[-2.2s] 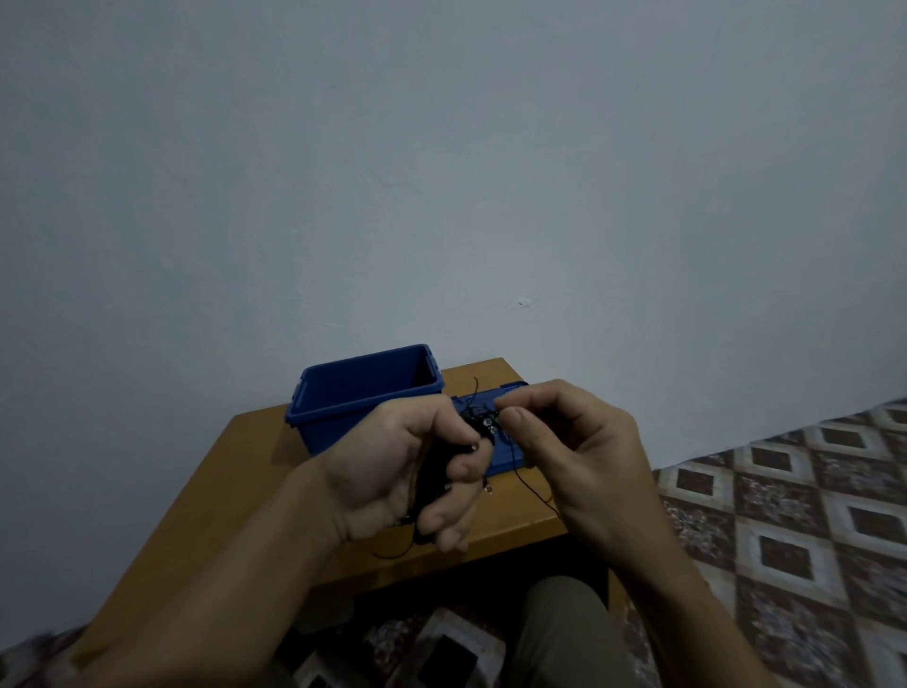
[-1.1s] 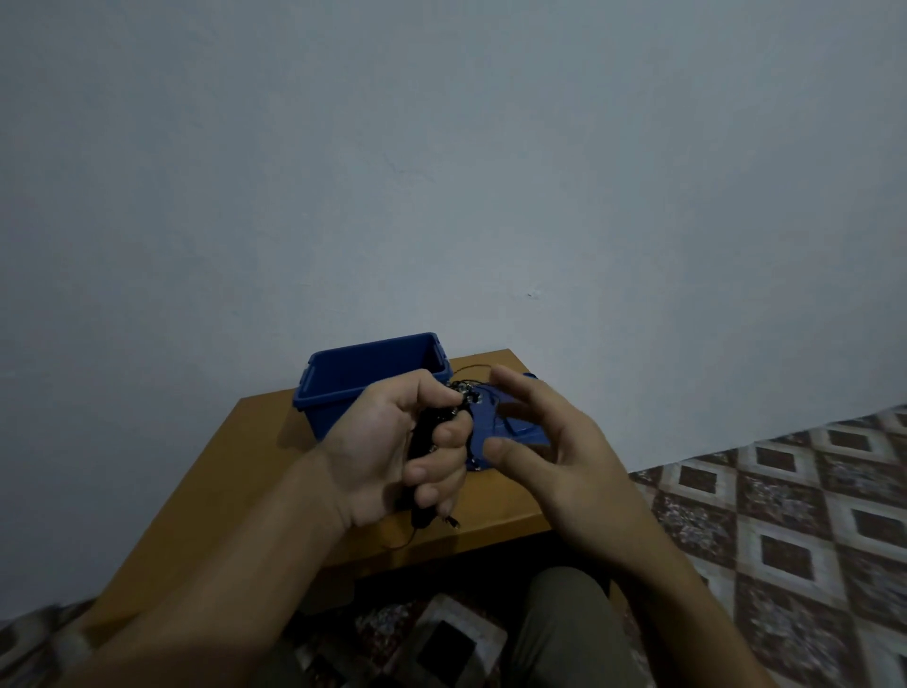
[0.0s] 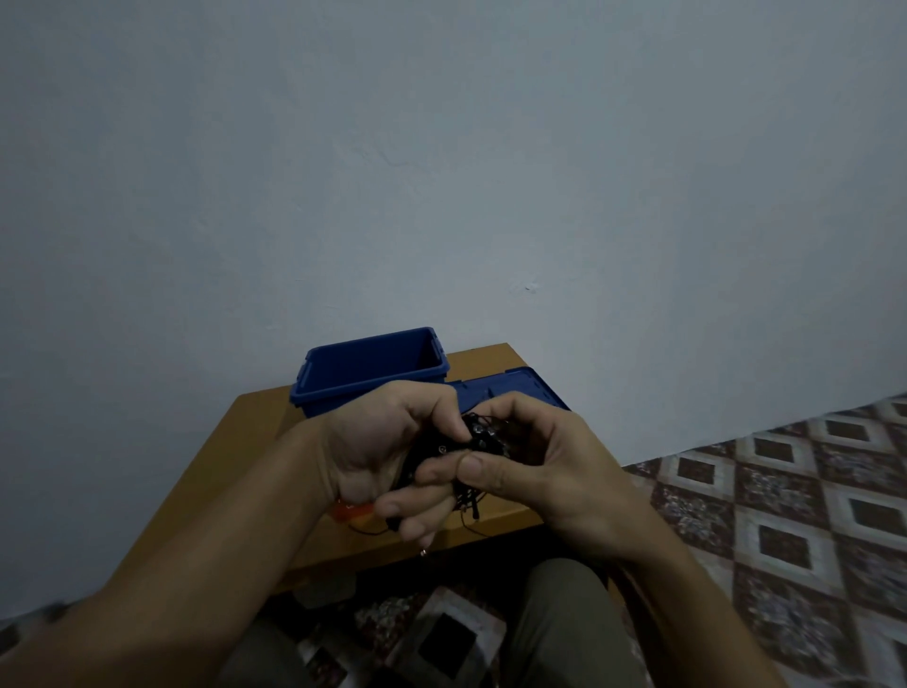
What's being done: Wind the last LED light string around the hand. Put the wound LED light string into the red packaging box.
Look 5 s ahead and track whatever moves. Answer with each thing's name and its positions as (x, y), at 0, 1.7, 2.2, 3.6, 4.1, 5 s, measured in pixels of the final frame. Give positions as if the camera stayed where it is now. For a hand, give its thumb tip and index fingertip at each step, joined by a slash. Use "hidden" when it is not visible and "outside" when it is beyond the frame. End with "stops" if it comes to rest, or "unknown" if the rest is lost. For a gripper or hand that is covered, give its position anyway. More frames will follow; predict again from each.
black LED light string: (451, 461) (449, 467) (449, 456) (441, 459) (400, 466) (321, 402)
left hand: (481, 436)/(436, 472) (479, 416)/(456, 465) (487, 399)/(452, 431) (444, 445)/(446, 450) (382, 428)/(378, 446) (307, 380)/(304, 386)
right hand: (460, 463)/(464, 432) (469, 446)/(477, 426) (483, 431)/(481, 412) (453, 451)/(446, 444) (405, 456)/(395, 455) (321, 391)/(322, 390)

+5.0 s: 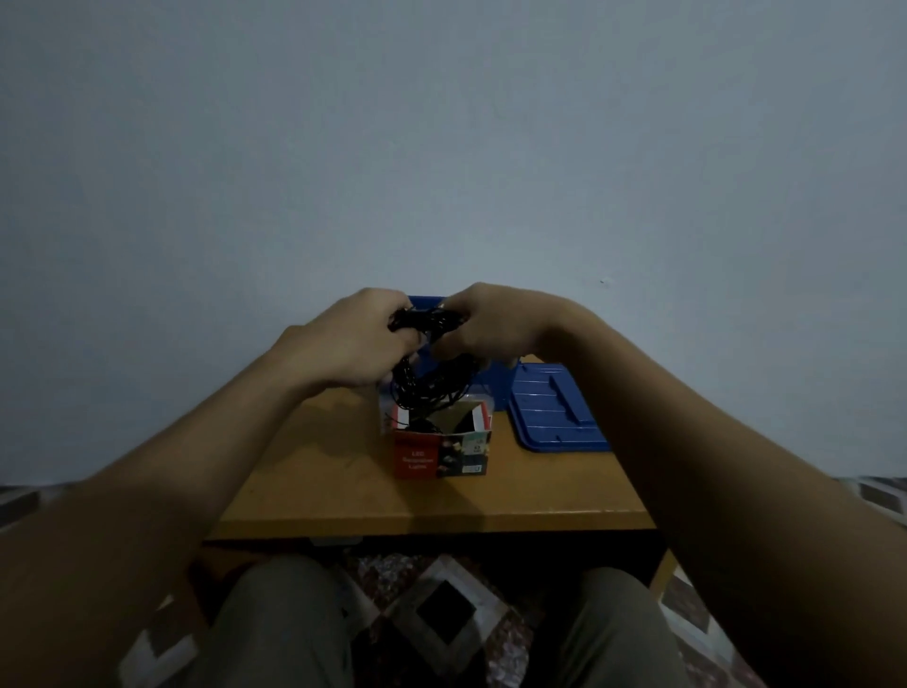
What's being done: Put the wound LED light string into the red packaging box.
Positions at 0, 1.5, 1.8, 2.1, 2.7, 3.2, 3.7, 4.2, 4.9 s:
black LED light string: (431, 357) (448, 405) (446, 410) (444, 413) (443, 414) (447, 416) (443, 417) (444, 427) (456, 466)
red LED lights packaging box: (441, 443) (441, 443) (441, 443) (441, 443) (441, 443) (441, 443) (441, 438) (443, 449) (455, 487)
left hand: (421, 331)/(418, 337) (440, 391)/(440, 401) (433, 393)/(433, 387) (427, 394)/(431, 384) (432, 408)/(438, 391) (435, 430)/(438, 421) (395, 396)/(398, 393) (401, 403)/(399, 424) (409, 427)/(408, 442)
right hand: (433, 346)/(435, 345) (458, 404)/(455, 399) (458, 409)/(458, 403) (458, 403)/(464, 409) (464, 405)/(456, 399) (466, 415)/(456, 420) (485, 398)/(475, 396) (480, 396)/(483, 422) (494, 426)/(493, 442)

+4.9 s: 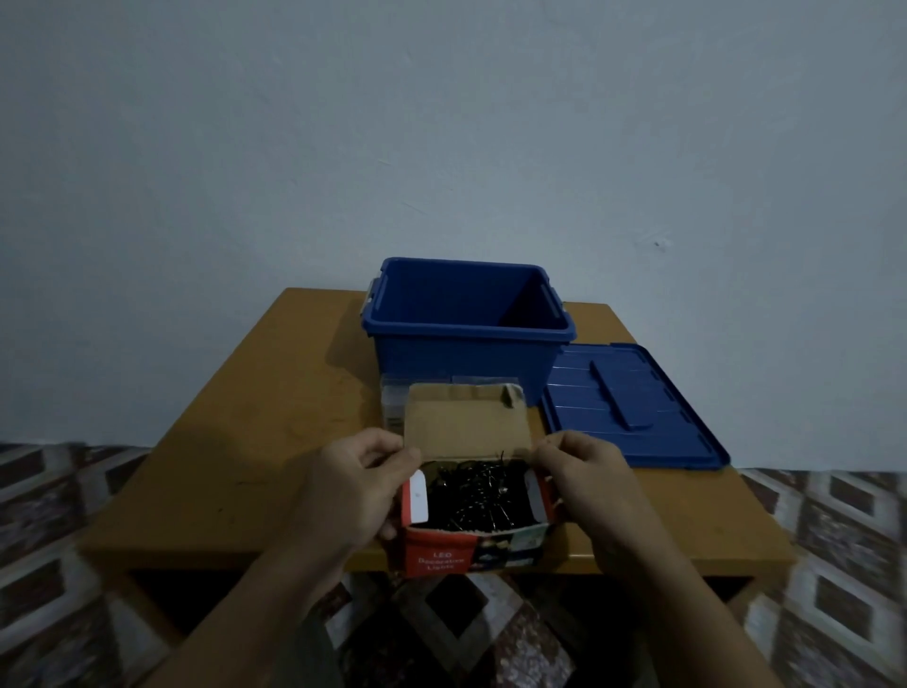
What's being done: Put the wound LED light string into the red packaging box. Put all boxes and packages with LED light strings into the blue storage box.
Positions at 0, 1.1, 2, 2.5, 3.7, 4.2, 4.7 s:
red LED lights packaging box: (475, 525) (464, 469) (464, 469) (464, 469) (462, 285) (444, 309) (441, 308)
left hand: (416, 445)/(416, 463) (418, 458)/(435, 422) (403, 442)/(405, 416) (411, 424)/(420, 444) (434, 252)/(422, 268) (433, 268)/(424, 277) (417, 338)/(431, 324)
right hand: (528, 444)/(526, 466) (517, 462)/(517, 445) (527, 447)/(528, 437) (521, 444)/(526, 463) (504, 260)/(501, 281) (481, 294)/(485, 311) (568, 330)/(554, 324)

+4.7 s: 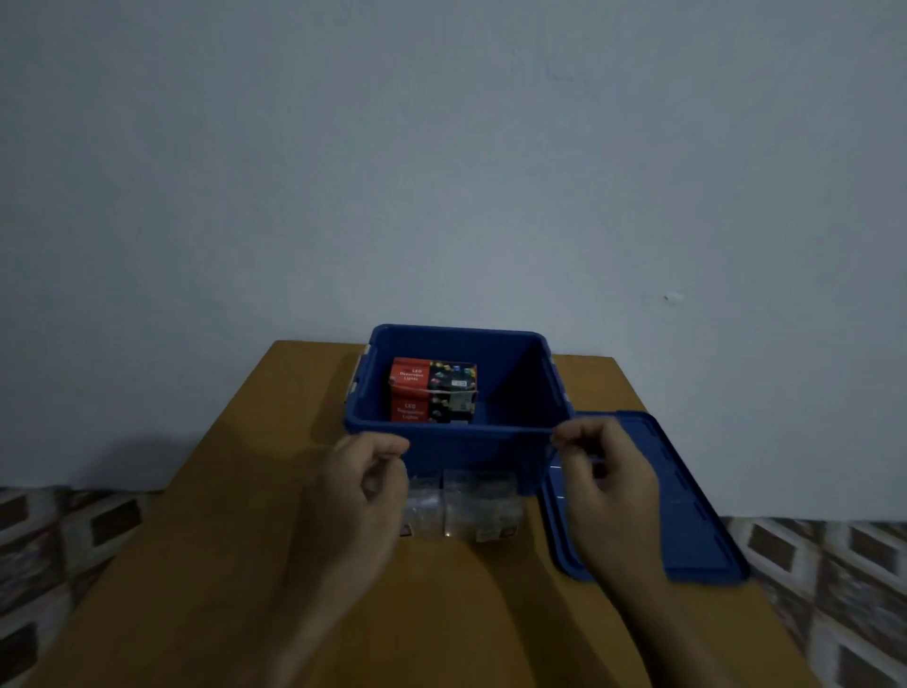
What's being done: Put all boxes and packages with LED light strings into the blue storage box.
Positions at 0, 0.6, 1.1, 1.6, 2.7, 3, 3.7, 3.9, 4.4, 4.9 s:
clear plastic light package: (482, 515) (482, 522) (443, 562) (406, 545) (403, 573) (477, 585) (488, 569) (486, 569) (482, 572) (466, 569)
clear plastic light package: (419, 508) (419, 508) (419, 508) (419, 508) (408, 530) (481, 546) (489, 531) (489, 530) (483, 532) (464, 531)
clear plastic light package: (480, 484) (480, 484) (480, 484) (480, 484) (480, 484) (480, 484) (490, 492) (490, 492) (485, 492) (463, 492)
left hand: (400, 455)/(415, 441) (463, 585)/(474, 552) (414, 565)/(426, 554) (381, 560)/(352, 489) (387, 565)/(386, 497) (457, 588)/(451, 503) (465, 571)/(447, 482) (466, 573)/(448, 481) (460, 573)/(447, 480) (444, 576)/(423, 478)
right hand: (570, 444)/(554, 443) (508, 537)/(505, 528) (463, 572)/(472, 570) (423, 565)/(441, 502) (410, 595)/(430, 521) (474, 615)/(496, 537) (506, 586)/(514, 490) (489, 585)/(512, 478) (502, 586)/(521, 480) (471, 581)/(486, 479)

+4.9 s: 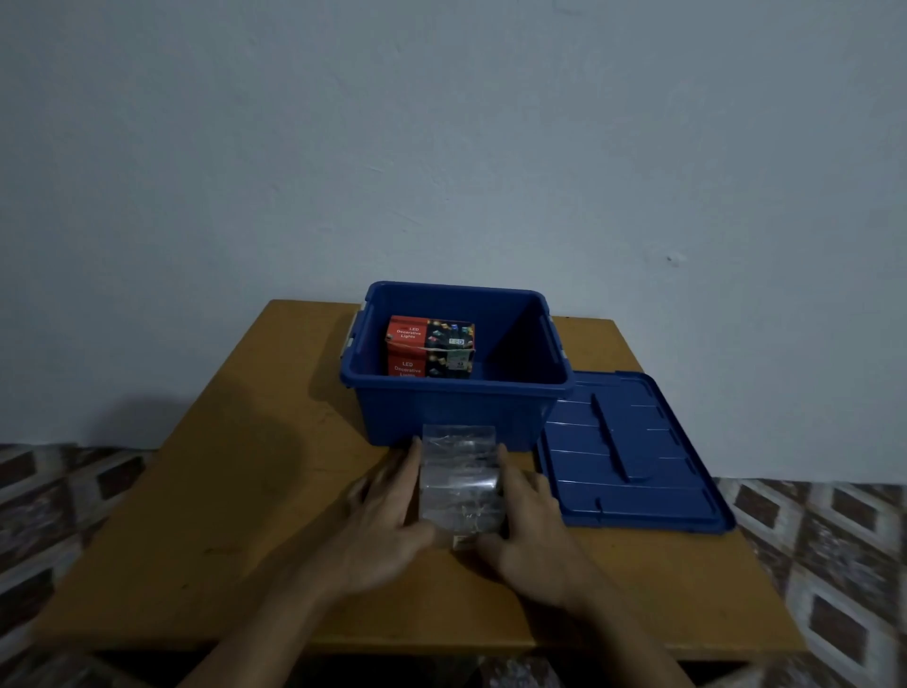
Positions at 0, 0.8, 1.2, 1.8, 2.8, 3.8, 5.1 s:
clear plastic light package: (461, 516) (463, 488) (453, 493) (447, 478) (424, 348) (412, 543) (412, 543)
clear plastic light package: (459, 481) (464, 515) (458, 525) (452, 514) hidden hidden hidden
clear plastic light package: (459, 444) (464, 531) (457, 547) (451, 539) hidden hidden hidden
blue storage box: (456, 367) (456, 367) (456, 367) (456, 367) (456, 367) (452, 369) (452, 512)
left hand: (440, 522)/(420, 431) (442, 473)/(432, 526) (436, 461)/(446, 502) (423, 452)/(432, 508) (416, 355)/(401, 357) (397, 317)/(393, 318) (368, 451)/(334, 389)
right hand: (466, 527)/(481, 433) (484, 447)/(479, 520) (475, 446)/(480, 527) (466, 440)/(461, 503) (435, 357)/(443, 360) (522, 339)/(527, 329) (571, 487)/(569, 415)

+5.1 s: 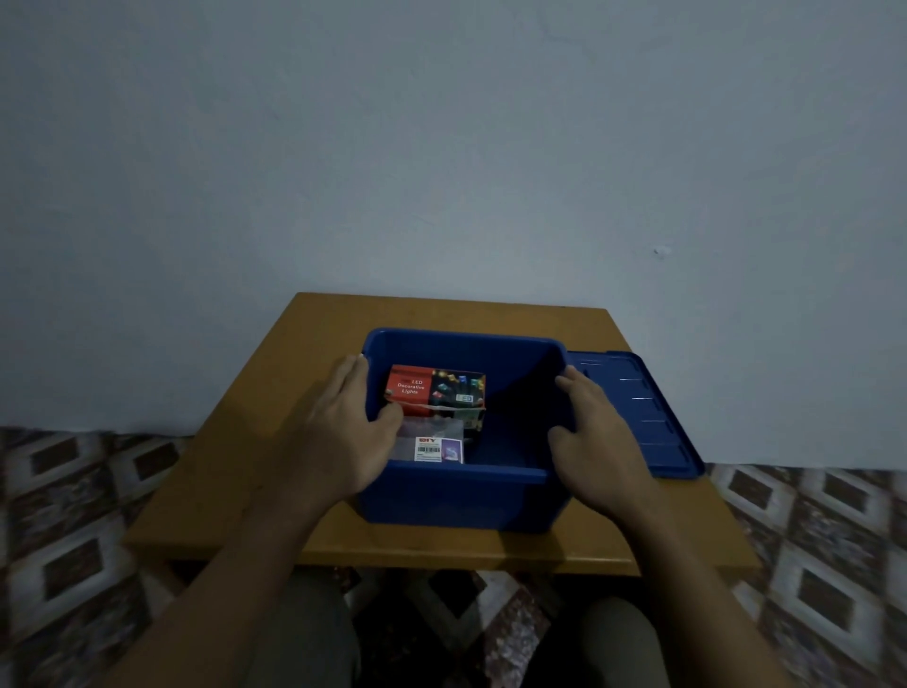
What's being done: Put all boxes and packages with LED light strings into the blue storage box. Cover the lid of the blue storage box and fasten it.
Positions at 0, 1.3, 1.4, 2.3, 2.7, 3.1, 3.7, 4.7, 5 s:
blue storage box lid: (624, 411) (624, 411) (614, 415) (634, 371) (536, 251) (448, 351) (463, 402) stops
left hand: (393, 397)/(364, 351) (667, 381)/(653, 388) (647, 408)/(656, 416) (699, 350)/(671, 367) (461, 164)/(516, 216) (343, 332)/(352, 348) (341, 429)/(343, 463) (443, 390)/(426, 342) (442, 390)/(427, 343)
right hand: (558, 425)/(558, 371) (738, 444)/(717, 435) (723, 458)/(707, 466) (719, 367)/(707, 369) (661, 305)/(639, 286) (571, 412)/(544, 380) (568, 487)/(537, 457) (486, 398)/(500, 353) (487, 395)/(500, 352)

